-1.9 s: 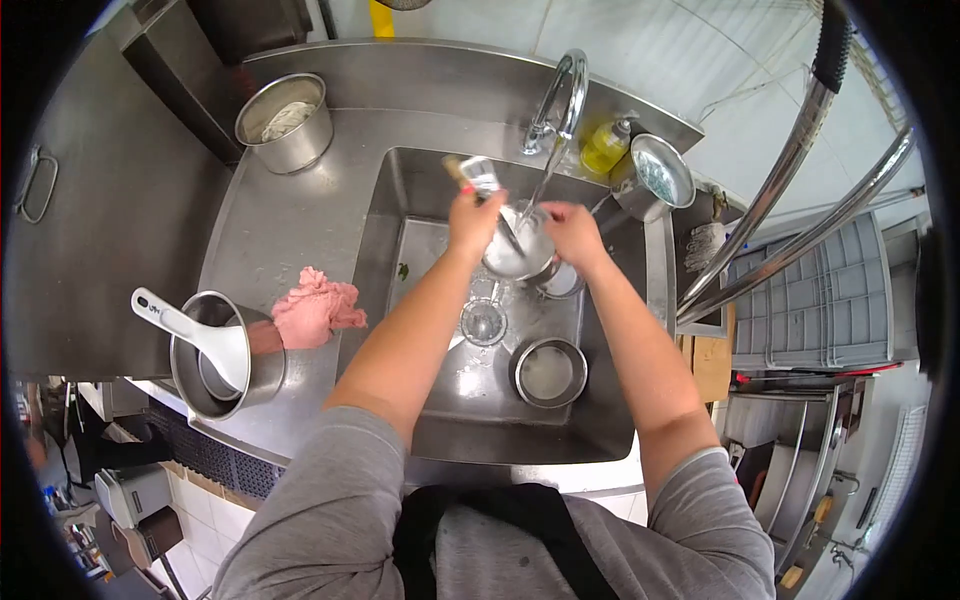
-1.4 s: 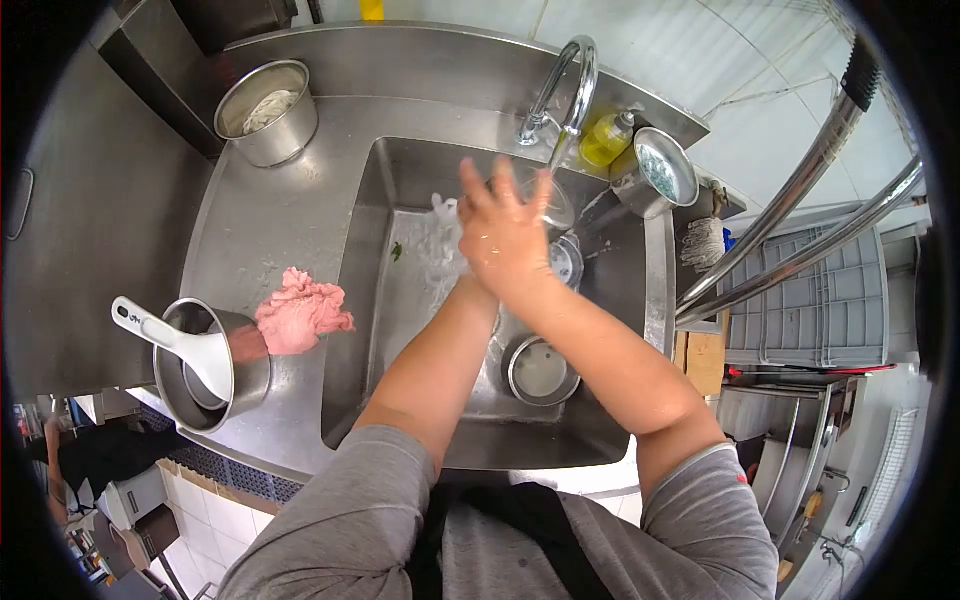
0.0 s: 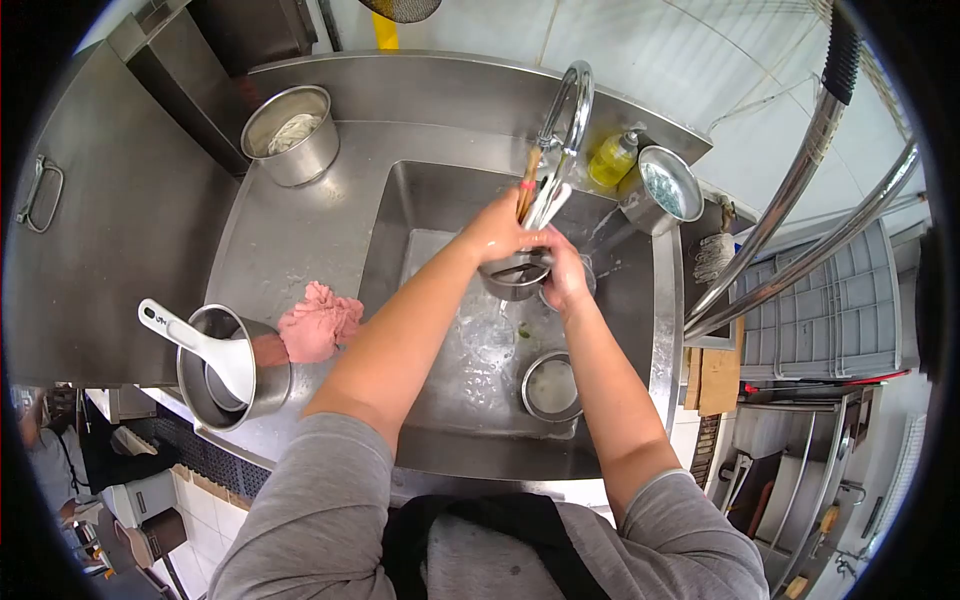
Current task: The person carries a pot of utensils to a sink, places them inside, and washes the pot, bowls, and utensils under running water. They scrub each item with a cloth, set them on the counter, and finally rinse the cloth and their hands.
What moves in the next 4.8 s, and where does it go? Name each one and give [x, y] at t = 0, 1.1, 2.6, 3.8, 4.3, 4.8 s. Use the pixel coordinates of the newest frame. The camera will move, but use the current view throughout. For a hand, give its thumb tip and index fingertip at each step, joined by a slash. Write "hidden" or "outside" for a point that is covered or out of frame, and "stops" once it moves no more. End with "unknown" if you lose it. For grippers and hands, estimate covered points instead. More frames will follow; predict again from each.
small steel pot: [514, 270] [517, 252] [547, 251] [501, 240] [512, 236] [519, 243]
bunch of white spoons and wooden brush: [538, 202] [485, 225] [465, 240] [507, 203] [542, 212] [546, 230]
left hand: [549, 223]/[532, 193] [489, 204]/[493, 209] [528, 224]/[514, 206] [315, 450]/[311, 418] [473, 246]/[466, 242] [498, 244]/[485, 231]
right hand: [548, 231]/[535, 220] [526, 226]/[519, 219] [491, 234]/[494, 225] [530, 240]/[527, 212] [548, 237]/[546, 210] [515, 306]/[517, 303]

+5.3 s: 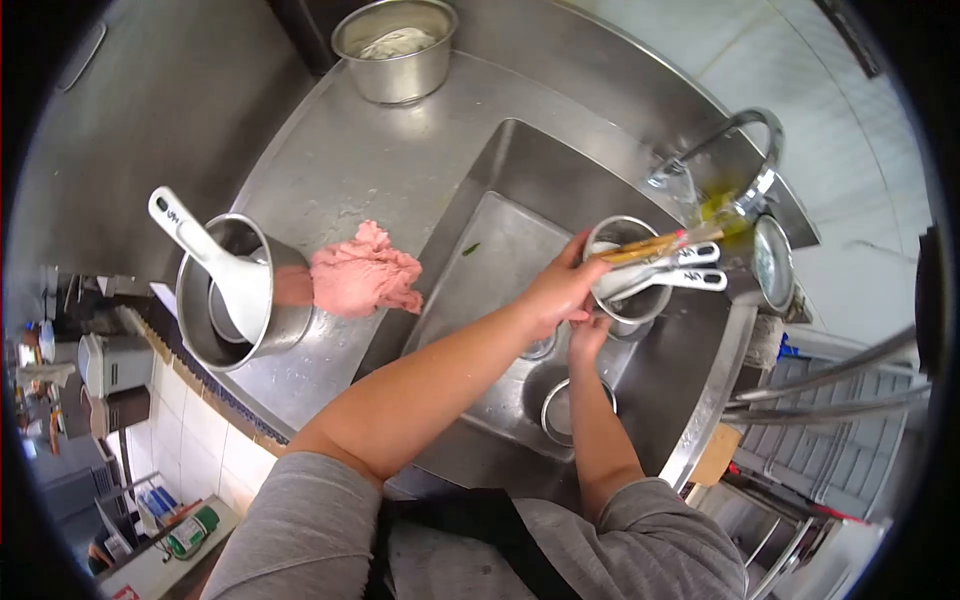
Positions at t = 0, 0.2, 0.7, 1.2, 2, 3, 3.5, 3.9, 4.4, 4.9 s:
small steel pot: [626, 271] [632, 264] [634, 264] [641, 250] [385, 180] stops
bunch of white spoons and wooden brush: [657, 262] [666, 259] [669, 253] [675, 236] [413, 143] stops
blue sponge: [771, 267] [771, 267] [764, 258] [759, 252] [593, 351] [538, 396] [569, 400] [590, 374] [606, 364] [581, 351]
metal spoon: hidden hidden hidden hidden [583, 501] [572, 392] [586, 400] [578, 453] [605, 387] [632, 331]
left hand: [609, 264]/[593, 234] [617, 263]/[604, 238] [616, 259]/[606, 238] [619, 239]/[613, 234] [514, 287]/[473, 215] [561, 353]/[564, 354] [543, 313]/[548, 320] [586, 349]/[598, 366] [587, 369]/[582, 349] [605, 288]/[624, 301]
right hand: [598, 304]/[593, 296] [701, 315]/[691, 317] [758, 256]/[767, 247] [770, 249]/[766, 253] [623, 373]/[606, 372] [522, 464]/[574, 408] [598, 428]/[607, 419] [587, 398]/[624, 369] [625, 357]/[626, 343] [581, 374]/[610, 354]

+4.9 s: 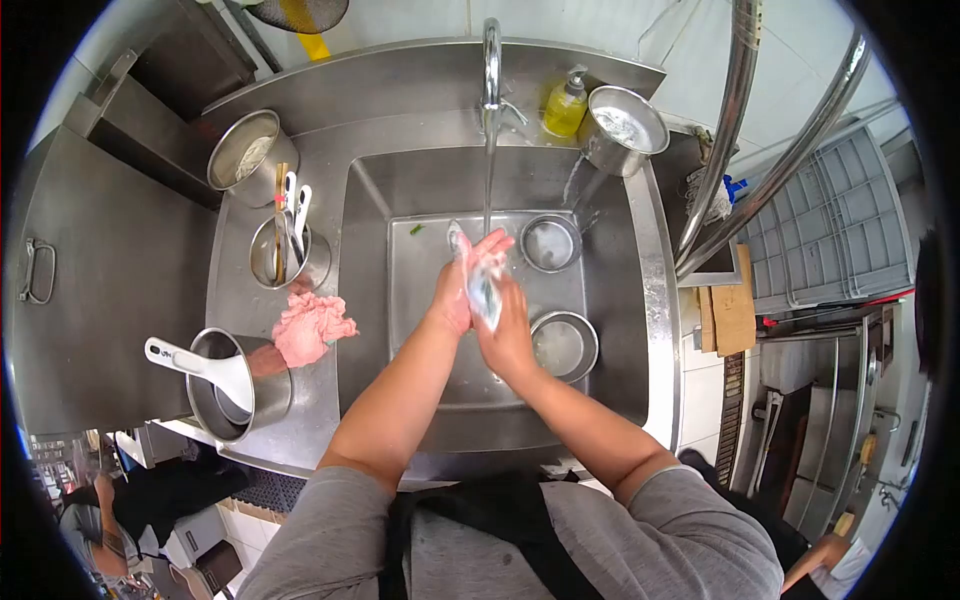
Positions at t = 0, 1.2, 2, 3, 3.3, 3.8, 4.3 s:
blue sponge: [485, 289] [624, 125] stops
metal spoon: [458, 244] [479, 191] [473, 211] [479, 139] [473, 157] [463, 188] [195, 422]
left hand: [461, 232]/[497, 232] [472, 209]/[482, 222] [479, 228]/[483, 247] [480, 151]/[488, 153] [485, 122]/[493, 122] [464, 199]/[481, 226] [187, 442]/[193, 434]
right hand: [486, 306]/[498, 277] [482, 188]/[467, 193] [465, 179]/[458, 182] [484, 131]/[475, 143] [516, 132]/[496, 129] [473, 127]/[473, 154] [347, 321]/[344, 286]

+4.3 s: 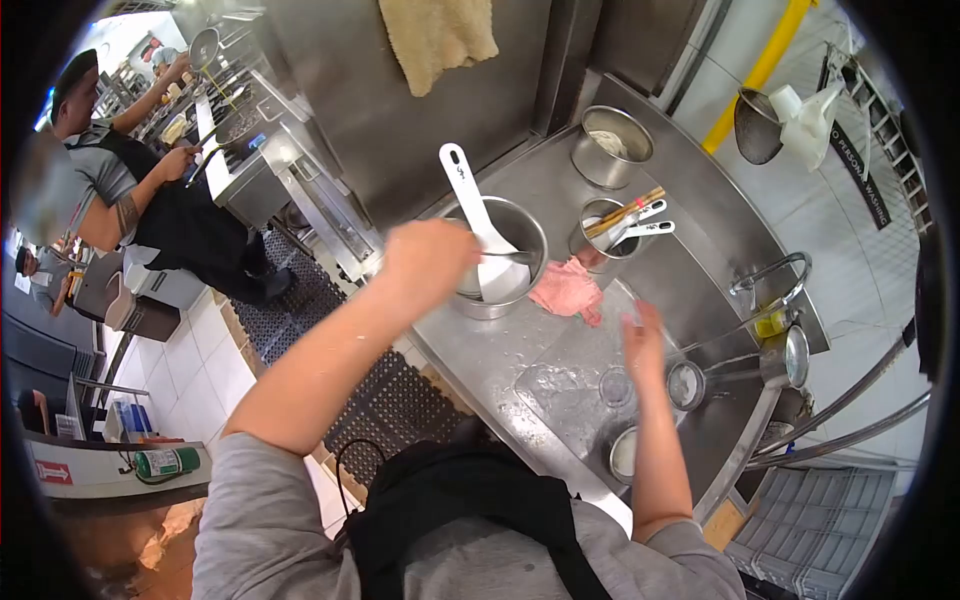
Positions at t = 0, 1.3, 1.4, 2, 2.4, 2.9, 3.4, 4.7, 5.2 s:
large steel pot with white rice paddle: [492, 258] [688, 355] [683, 353] [654, 353] [651, 356] [656, 353] stops
left hand: [468, 255]/[472, 256] [460, 359]/[471, 348] [455, 365]/[465, 353] [437, 377]/[448, 362] [432, 384]/[437, 375] [434, 387]/[441, 371] [439, 407]/[447, 371] [432, 403]/[434, 370] [428, 406]/[430, 376]
right hand: [626, 319]/[641, 299] [680, 382]/[674, 376] [674, 378]/[669, 372] [651, 381]/[653, 373] [650, 382]/[646, 378] [655, 380]/[652, 375] stops

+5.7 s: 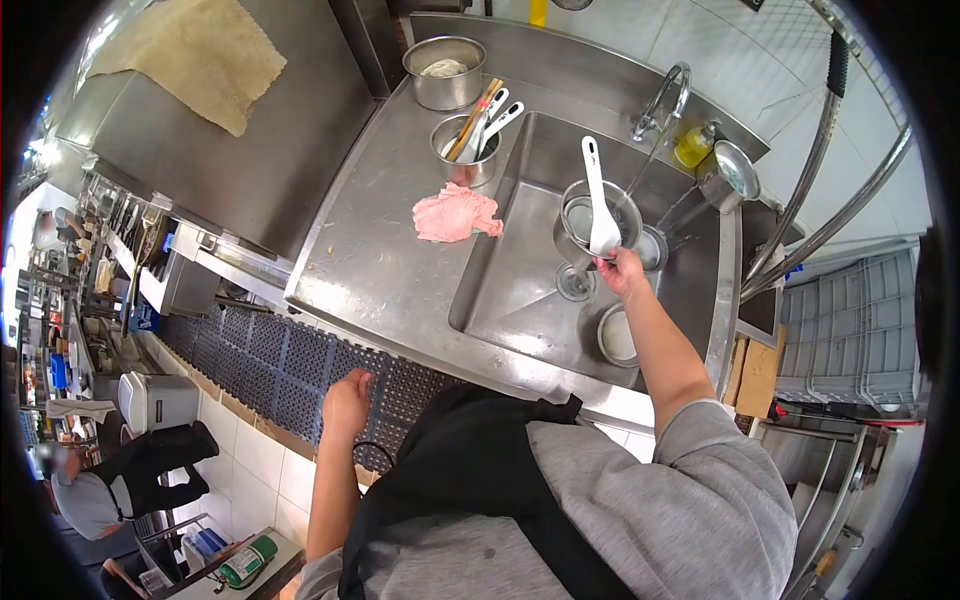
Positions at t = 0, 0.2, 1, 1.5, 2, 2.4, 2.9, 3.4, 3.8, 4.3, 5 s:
large steel pot with white rice paddle: [598, 222] [602, 225] [601, 228] [593, 220] [389, 279] [366, 285] stops
pink cloth: [454, 214] [454, 214] [454, 214] [454, 214] [454, 214] [439, 188] [535, 203] [725, 185] [718, 196] [666, 199] [599, 234]
green cloth: hidden hidden hidden hidden hidden [440, 208] [506, 170] [683, 159] [535, 215] [447, 239] [447, 239]
left hand: [368, 379]/[366, 380] [369, 379]/[366, 367] [375, 385]/[369, 370] [388, 363]/[386, 344] [348, 315]/[342, 286] [340, 329]/[318, 312] [516, 177]/[521, 163] [676, 136]/[680, 146] [546, 191]/[537, 169] [611, 177]/[609, 187] [604, 221]/[607, 221]
right hand: [609, 250]/[604, 248] [612, 252]/[608, 247] [611, 252]/[605, 249] [622, 247]/[623, 224] [422, 295]/[426, 268] [448, 168]/[448, 164] [579, 154]/[568, 156] [763, 150]/[750, 156] [718, 171]/[716, 170] [685, 174]/[680, 172] [620, 184]/[619, 198]

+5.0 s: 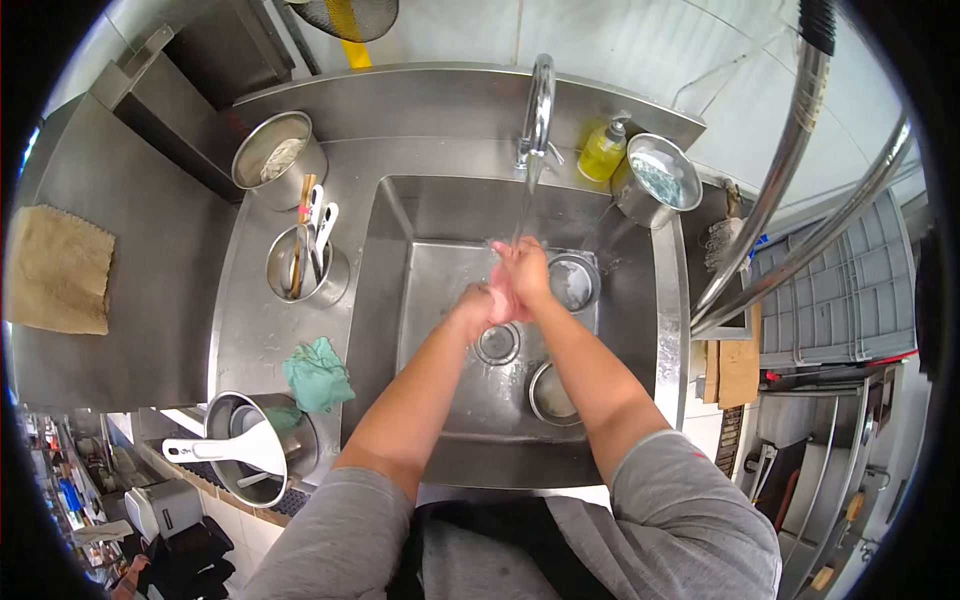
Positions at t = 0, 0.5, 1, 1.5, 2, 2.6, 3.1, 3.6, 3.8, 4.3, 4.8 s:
pink cloth: [502, 295] [502, 286] [512, 324] [510, 306] [536, 370] [576, 367] [550, 329] [560, 264] [606, 258] [564, 353] [549, 372]
left hand: [498, 289]/[505, 285] [483, 264]/[504, 280] [523, 300]/[530, 313] [511, 287]/[519, 296] [551, 335]/[554, 356] [541, 378]/[535, 374] [575, 320]/[589, 337] [570, 270]/[579, 269] [588, 207]/[621, 216] [550, 308]/[559, 318] [558, 342]/[559, 363]
right hand: [502, 245]/[507, 261] [534, 284]/[531, 284] [519, 284]/[515, 302] [515, 295]/[517, 299] [560, 303]/[553, 325] [608, 351]/[601, 345] [568, 292]/[566, 307] [638, 162]/[637, 167] [626, 176]/[626, 193] [599, 308]/[593, 305] [575, 324]/[572, 336]

